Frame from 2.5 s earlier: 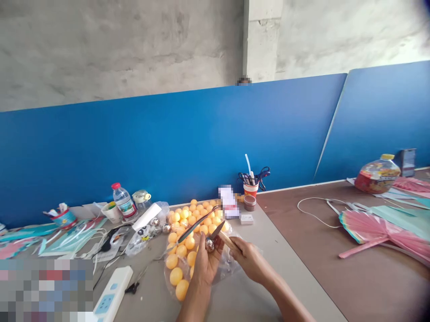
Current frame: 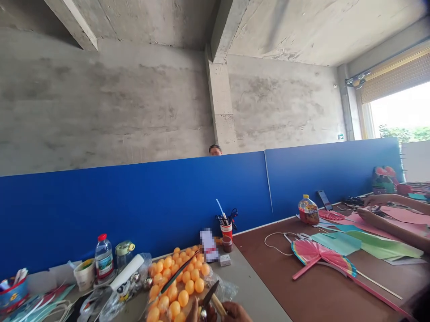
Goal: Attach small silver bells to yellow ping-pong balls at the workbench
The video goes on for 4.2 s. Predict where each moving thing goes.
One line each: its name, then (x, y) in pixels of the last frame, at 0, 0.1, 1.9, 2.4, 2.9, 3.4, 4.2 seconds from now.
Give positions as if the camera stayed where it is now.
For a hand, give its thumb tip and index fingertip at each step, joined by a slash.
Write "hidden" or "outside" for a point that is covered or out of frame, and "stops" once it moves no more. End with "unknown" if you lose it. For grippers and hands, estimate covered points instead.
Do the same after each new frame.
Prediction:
small hammer with wooden handle: hidden (222, 300) (226, 313) (227, 314) (228, 314) (236, 302) (235, 297)
silver bell shell with yellow ball inside: hidden (204, 315) outside outside (205, 321) (209, 319) (207, 304)

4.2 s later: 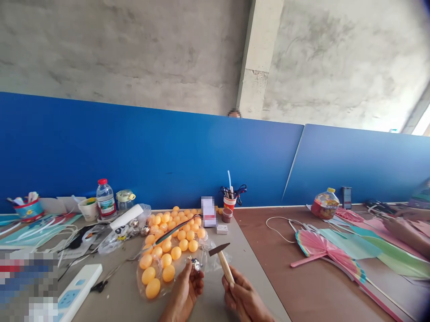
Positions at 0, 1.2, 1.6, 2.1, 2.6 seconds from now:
small hammer with wooden handle: (227, 270) (216, 278) (220, 274) (217, 282) (220, 278)
silver bell shell with yellow ball inside: (196, 266) (197, 273) (198, 270) (193, 276) (196, 275)
left hand: (195, 257)/(196, 269) (197, 261)/(196, 260) (193, 260)/(198, 260) (194, 258)/(194, 260) (195, 258)/(198, 264)
right hand: (230, 283)/(218, 267) (220, 285)/(210, 271) (223, 283)/(211, 269) (220, 292)/(208, 276) (223, 287)/(210, 273)

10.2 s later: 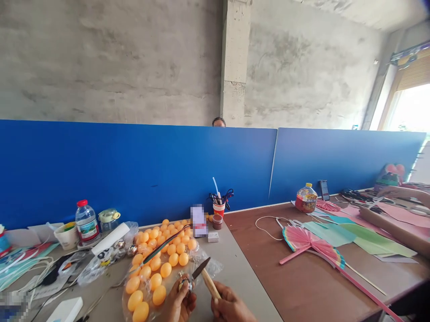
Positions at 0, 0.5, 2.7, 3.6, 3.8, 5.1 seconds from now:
silver bell shell with yellow ball inside: (185, 284) (185, 286) (188, 290) (191, 295) (189, 292) hidden
left hand: (190, 279)/(185, 270) (190, 279)/(186, 274) (189, 279)/(190, 278) (194, 281)/(195, 281) (191, 281)/(191, 276) unknown

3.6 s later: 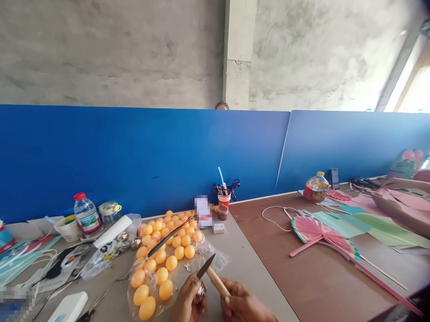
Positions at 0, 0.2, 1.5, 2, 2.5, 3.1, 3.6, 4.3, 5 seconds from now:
small hammer with wooden handle: (220, 285) (219, 284) (224, 286) (227, 289) (229, 292) (230, 292) (227, 294) (230, 287) (225, 296)
silver bell shell with yellow ball inside: (199, 292) (197, 287) hidden (194, 281) (193, 279) (195, 280) (196, 283) (197, 281) (196, 287)

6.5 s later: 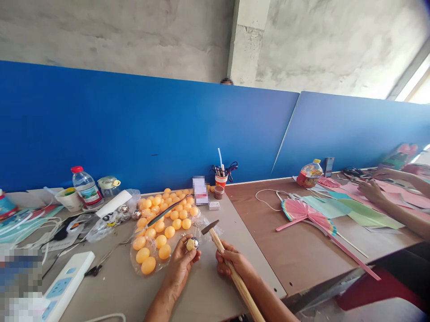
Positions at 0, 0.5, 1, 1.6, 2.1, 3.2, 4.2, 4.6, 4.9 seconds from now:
small hammer with wooden handle: (224, 253) (224, 253) (227, 255) (230, 257) (234, 242) (236, 240) stops
silver bell shell with yellow ball inside: (192, 245) (191, 248) (174, 248) (174, 248) (172, 248) stops
left hand: (197, 247)/(191, 237) (198, 248)/(190, 240) (174, 237)/(173, 239) (173, 237)/(173, 239) (182, 240)/(174, 238) stops
right hand: (219, 251)/(212, 242) (219, 251)/(212, 243) (221, 249)/(217, 243) (225, 236)/(220, 240) (224, 226)/(226, 227) (196, 240)/(192, 241) (183, 246)/(183, 243) (190, 236)/(191, 237) (195, 232)/(197, 222)

